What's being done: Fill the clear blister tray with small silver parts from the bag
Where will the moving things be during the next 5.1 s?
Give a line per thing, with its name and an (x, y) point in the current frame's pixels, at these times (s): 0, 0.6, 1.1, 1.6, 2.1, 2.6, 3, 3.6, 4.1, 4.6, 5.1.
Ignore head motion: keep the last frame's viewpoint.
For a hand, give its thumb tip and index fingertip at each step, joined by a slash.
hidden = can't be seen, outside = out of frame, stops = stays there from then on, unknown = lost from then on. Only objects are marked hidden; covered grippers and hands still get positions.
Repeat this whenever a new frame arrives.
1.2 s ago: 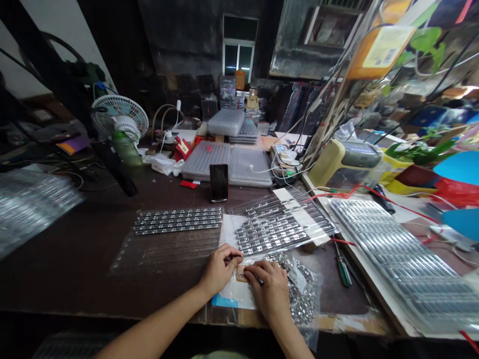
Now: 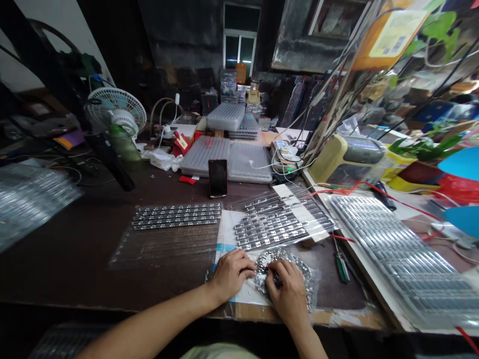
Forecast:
small silver buckle: (254, 268) hidden hidden hidden (217, 220) stops
small silver buckle: hidden hidden hidden (233, 218) (243, 263) (245, 267) (239, 258) (254, 263) (254, 270) (222, 246) (195, 227)
left hand: (254, 271)/(258, 270) (223, 218)/(223, 218) (230, 218)/(233, 218) (233, 220)/(237, 218) (242, 260)/(246, 259) (245, 267)/(249, 269) (240, 256)/(245, 257) (253, 264)/(256, 263) (254, 272)/(258, 270) (216, 227)/(219, 227) (235, 223)/(235, 225)
right hand: (271, 270)/(268, 269) (269, 268)/(266, 265) (246, 266)/(245, 267) (266, 269)/(256, 256) (271, 267)/(267, 260) (273, 267)/(269, 261) (251, 266)/(250, 267) (272, 269)/(267, 264) (272, 267)/(271, 268) (265, 270)/(260, 266) (246, 266)/(242, 265)

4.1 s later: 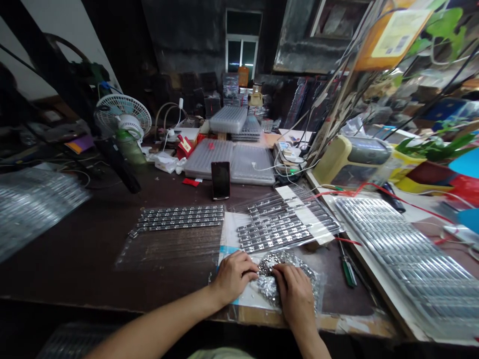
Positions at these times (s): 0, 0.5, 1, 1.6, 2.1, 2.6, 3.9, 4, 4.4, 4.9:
small silver buckle: (257, 272) (225, 249) (199, 229) stops
small silver buckle: hidden hidden hidden (235, 248) (248, 268) (249, 269) (258, 271) (258, 272) (257, 271) (225, 251)
left hand: (258, 275)/(261, 273) (219, 229)/(221, 229) (237, 225)/(238, 227) (232, 251)/(238, 248) (246, 267)/(251, 267) (248, 270)/(253, 270) (257, 274)/(261, 272) (257, 274)/(261, 272) (256, 268)/(260, 268) (204, 227)/(206, 226)
right hand: (276, 270)/(274, 271) (268, 273)/(263, 269) (249, 268)/(245, 267) (282, 278)/(267, 263) (278, 271)/(275, 269) (271, 269)/(269, 270) (280, 270)/(275, 268) (280, 271)/(276, 270) (271, 271)/(267, 267) (271, 270)/(270, 271)

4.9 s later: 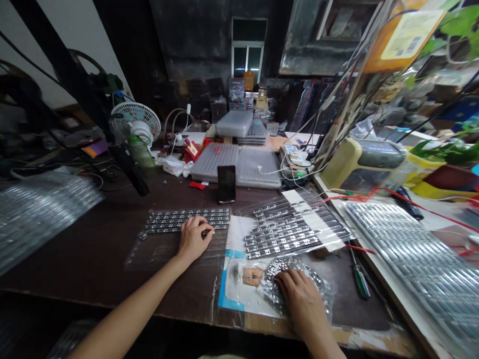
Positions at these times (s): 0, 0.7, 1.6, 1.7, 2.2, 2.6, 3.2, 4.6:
small silver buckle: (231, 256) (196, 233) stops
small silver buckle: hidden (242, 236) (242, 263) (242, 264) (253, 273) (254, 276) (246, 264) (263, 278)
left hand: (210, 230)/(212, 230) (241, 236)/(244, 235) (241, 264)/(245, 262) (242, 264)/(245, 262) (252, 273)/(257, 272) (254, 274)/(258, 275) (246, 262)/(250, 260) (263, 280)/(267, 278)
right hand: (277, 277)/(276, 278) (287, 280)/(278, 273) (278, 278)/(265, 263) (288, 281)/(272, 268) (286, 279)/(279, 277) (283, 276)/(278, 273) (252, 272)/(250, 272) (283, 276)/(278, 267)

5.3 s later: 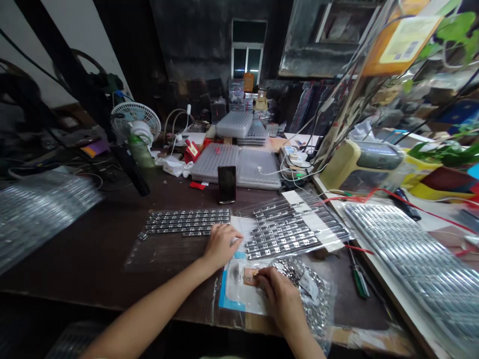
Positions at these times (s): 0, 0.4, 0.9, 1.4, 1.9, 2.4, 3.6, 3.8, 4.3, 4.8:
small silver buckle: hidden (240, 236) (251, 264) (255, 273) (256, 274) (247, 264) (244, 249) (225, 244) (183, 234) (183, 234)
left hand: (240, 238)/(242, 239) (240, 236)/(242, 235) (248, 265)/(253, 264) (253, 274)/(258, 273) (253, 272)/(258, 272) (246, 263)/(250, 261) (245, 249)/(249, 247) (221, 230)/(223, 230) (255, 247)/(253, 248) (239, 252)/(244, 248)
right hand: (261, 275)/(258, 276) (254, 274)/(250, 272) (296, 287)/(281, 272) (283, 277)/(278, 268) (277, 277)/(267, 270) (266, 276)/(259, 265) (270, 278)/(270, 278) (256, 274)/(253, 273) (262, 275)/(256, 266) (287, 281)/(278, 276)

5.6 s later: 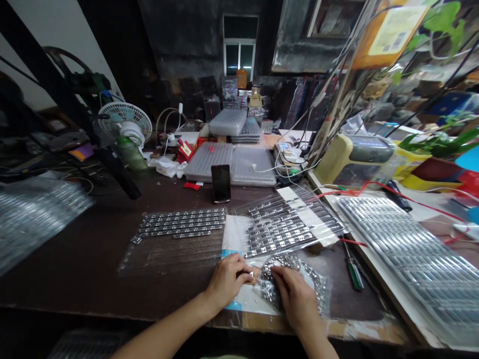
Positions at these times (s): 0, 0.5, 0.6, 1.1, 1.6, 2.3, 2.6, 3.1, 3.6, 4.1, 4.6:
small silver buckle: (251, 274) (244, 263) (244, 263) (259, 275) (260, 276) (171, 237) stops
small silver buckle: hidden hidden hidden hidden hidden hidden hidden (235, 254) (249, 272) (251, 274) (244, 261)
left hand: (252, 275)/(255, 275) (244, 263)/(248, 261) (245, 263)/(248, 261) (260, 279)/(264, 276) (260, 280)/(264, 279) (231, 238)/(232, 240) (249, 251)/(247, 252) (236, 258)/(237, 253) (248, 271)/(255, 269) (251, 275)/(256, 275) (244, 260)/(249, 258)
right hand: (276, 273)/(271, 271) (254, 272)/(248, 266) (264, 274)/(254, 262) (280, 276)/(276, 272) (284, 276)/(278, 272) (254, 274)/(248, 271) (255, 274)/(249, 271) (279, 278)/(263, 262) (280, 273)/(277, 270) (275, 274)/(271, 272) (252, 272)/(247, 269)

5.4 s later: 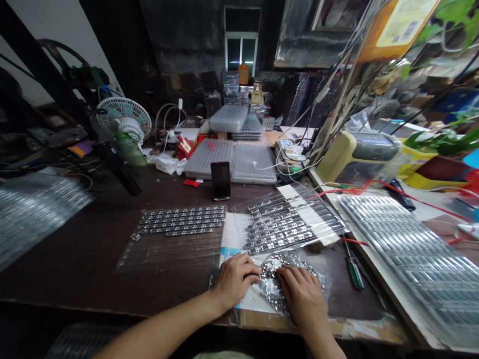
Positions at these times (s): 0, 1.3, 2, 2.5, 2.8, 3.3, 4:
small silver buckle: (259, 274) (162, 235) stops
small silver buckle: hidden (246, 241) (248, 267) (250, 272) (251, 270) (244, 259) (258, 274)
left hand: (259, 278)/(263, 274) (245, 240)/(245, 241) (245, 266)/(251, 264) (250, 272)/(255, 271) (246, 266)/(251, 267) (243, 257)/(246, 257) (258, 277)/(263, 273)
right hand: (282, 274)/(277, 271) (255, 271)/(250, 263) (278, 271)/(276, 265) (283, 272)/(276, 263) (263, 270)/(263, 272) (277, 277)/(261, 263) (281, 271)/(278, 267)

